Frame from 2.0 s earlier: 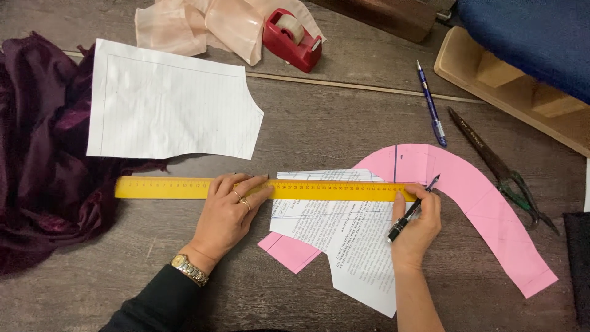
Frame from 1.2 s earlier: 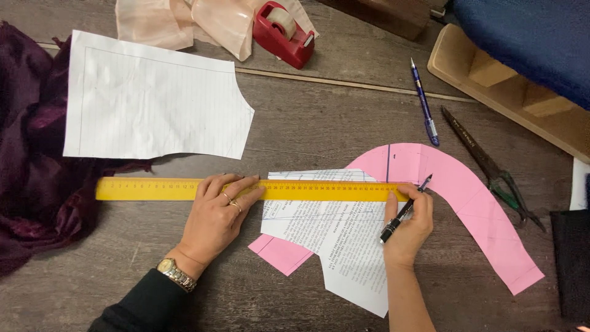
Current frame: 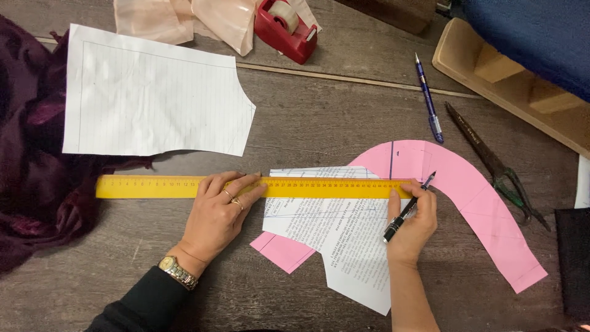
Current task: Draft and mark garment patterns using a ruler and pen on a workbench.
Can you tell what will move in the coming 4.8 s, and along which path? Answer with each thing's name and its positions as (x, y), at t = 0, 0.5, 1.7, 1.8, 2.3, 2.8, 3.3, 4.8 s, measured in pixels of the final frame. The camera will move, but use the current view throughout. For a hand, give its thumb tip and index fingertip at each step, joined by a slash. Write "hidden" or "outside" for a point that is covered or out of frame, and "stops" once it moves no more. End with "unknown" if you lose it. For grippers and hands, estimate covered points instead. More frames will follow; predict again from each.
black pen: (409, 207) (410, 207) (410, 207) (410, 207) (410, 209) (411, 210) (413, 210) (320, 178)
left hand: (250, 200)/(264, 191) (251, 198)/(264, 191) (251, 199)/(265, 192) (251, 199)/(265, 192) (257, 210)/(268, 199) (320, 249)/(323, 193) (326, 238)/(336, 190) (313, 219)/(281, 194)
right hand: (396, 191)/(404, 190) (396, 192)/(404, 190) (397, 192)/(404, 190) (397, 193)/(403, 191) (396, 193)/(404, 192) (398, 194)/(405, 190) (399, 195)/(407, 190) (290, 179)/(287, 180)

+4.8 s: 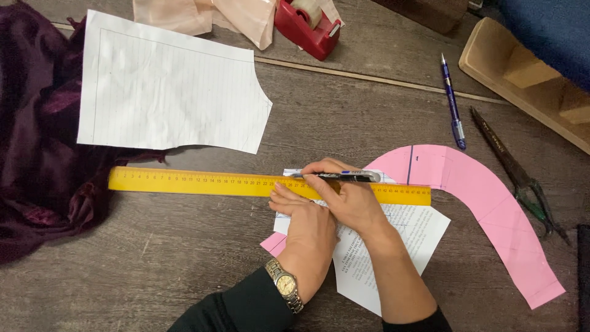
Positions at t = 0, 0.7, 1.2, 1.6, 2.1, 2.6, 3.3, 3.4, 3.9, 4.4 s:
yellow ruler: (272, 186) (269, 187) (270, 188) (269, 188) (271, 190) (280, 192) (405, 139) (437, 149) (434, 166) (434, 166)
black pen: (338, 176) (446, 186) (458, 186) (456, 186) (326, 171) (387, 200) (448, 197) (463, 199) (422, 232) (311, 214)
white lined paper pattern piece: (171, 89) (171, 89) (171, 89) (171, 89) (171, 89) (171, 89) (171, 89) (183, 94) (192, 127) (180, 196)
left hand: (325, 217)/(295, 190) (334, 231)/(349, 189) (322, 219)/(349, 189) (319, 216)/(348, 189) (318, 216)/(293, 199) (270, 207)/(267, 178) (213, 168)/(227, 129) (204, 170)/(233, 125) (227, 164)/(248, 150) (224, 231)/(246, 211)
right hand: (308, 176)/(304, 177) (411, 182)/(404, 182) (422, 181)/(416, 184) (422, 180)/(417, 185) (301, 174)/(301, 183) (361, 191)/(356, 178) (420, 190)/(442, 171) (436, 187)/(462, 175) (417, 196)/(419, 185) (283, 225)/(289, 196)

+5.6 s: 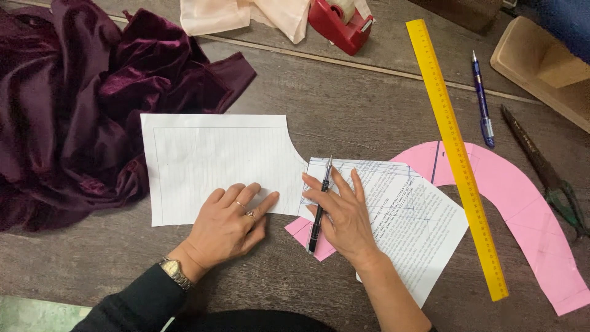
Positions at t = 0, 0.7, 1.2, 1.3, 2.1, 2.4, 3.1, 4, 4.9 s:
black pen: (321, 205) (320, 206) (321, 207) (321, 207) (320, 206) (319, 207) (326, 212) (448, 225) (474, 214)
white lined paper pattern piece: (220, 167) (220, 170) (219, 171) (218, 170) (218, 169) (218, 169) (213, 172) (209, 174) (208, 177)
left hand: (266, 219)/(277, 195) (287, 209)/(296, 193) (289, 210)/(298, 194) (288, 211)/(299, 195) (288, 209)/(300, 193) (288, 210)/(299, 194) (293, 210)/(299, 194) (293, 211)/(294, 196) (291, 211)/(293, 190)
right hand: (308, 208)/(304, 197) (307, 210)/(304, 199) (307, 210)/(303, 199) (307, 210)/(303, 199) (308, 209)/(304, 199) (306, 210)/(303, 199) (311, 205)/(304, 194) (430, 203)/(429, 199) (456, 212)/(469, 194)

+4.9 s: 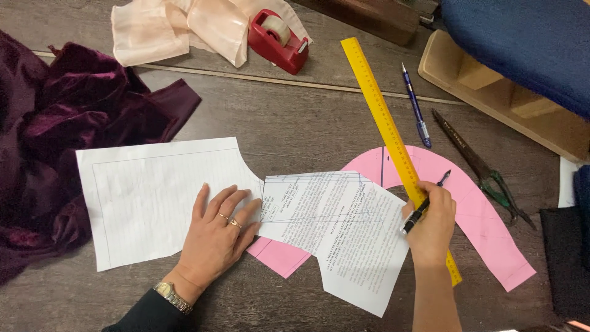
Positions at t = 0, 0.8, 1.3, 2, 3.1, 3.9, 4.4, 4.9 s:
yellow ruler: (402, 160) (402, 161) (405, 163) (264, 212) (250, 196) stops
black pen: (426, 202) (451, 207) (443, 196) (365, 212) (374, 211) stops
white lined paper pattern piece: (168, 199) (168, 201) (168, 201) (156, 210) (152, 214) (156, 212) (156, 212) (152, 215)
left hand: (258, 222)/(258, 202) (258, 223)/(257, 201) (259, 224)/(260, 197) (250, 216)/(268, 196) (253, 208)/(266, 196) (258, 205)/(261, 192) (258, 205)/(260, 195) (255, 209)/(260, 188)
right hand: (411, 203)/(420, 185) (434, 187)/(402, 200) (415, 208)/(430, 210) (359, 216)/(340, 211) (353, 207)/(372, 187) (352, 209)/(374, 188) stops

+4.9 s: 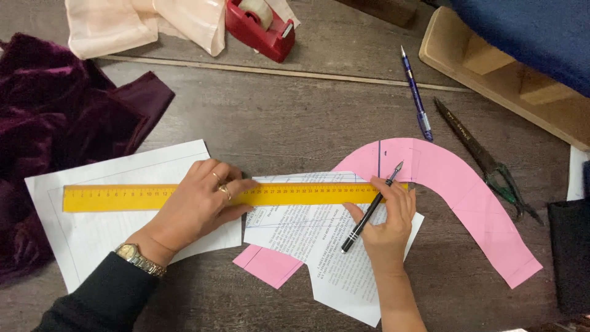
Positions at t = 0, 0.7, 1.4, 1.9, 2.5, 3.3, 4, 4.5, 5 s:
left hand: (246, 206)/(251, 184) (243, 204)/(249, 194) stops

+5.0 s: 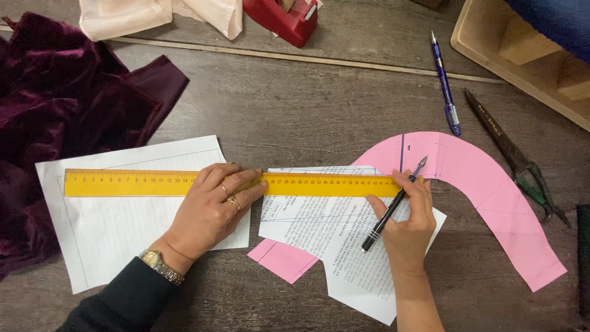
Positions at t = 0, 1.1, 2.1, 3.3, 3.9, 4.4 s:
black pen: (395, 204) (394, 204) (329, 172) (446, 179) (345, 166) (356, 173)
left hand: (252, 195)/(265, 187) (303, 235)/(292, 186) (314, 223)/(290, 192) (307, 225)/(327, 191) (308, 222)/(330, 191) (294, 196)/(279, 184)
right hand: (370, 196)/(394, 178) (369, 196)/(394, 178) (291, 173)/(285, 171) (417, 171)/(409, 172) (315, 168)/(311, 175) (329, 177)/(324, 192)

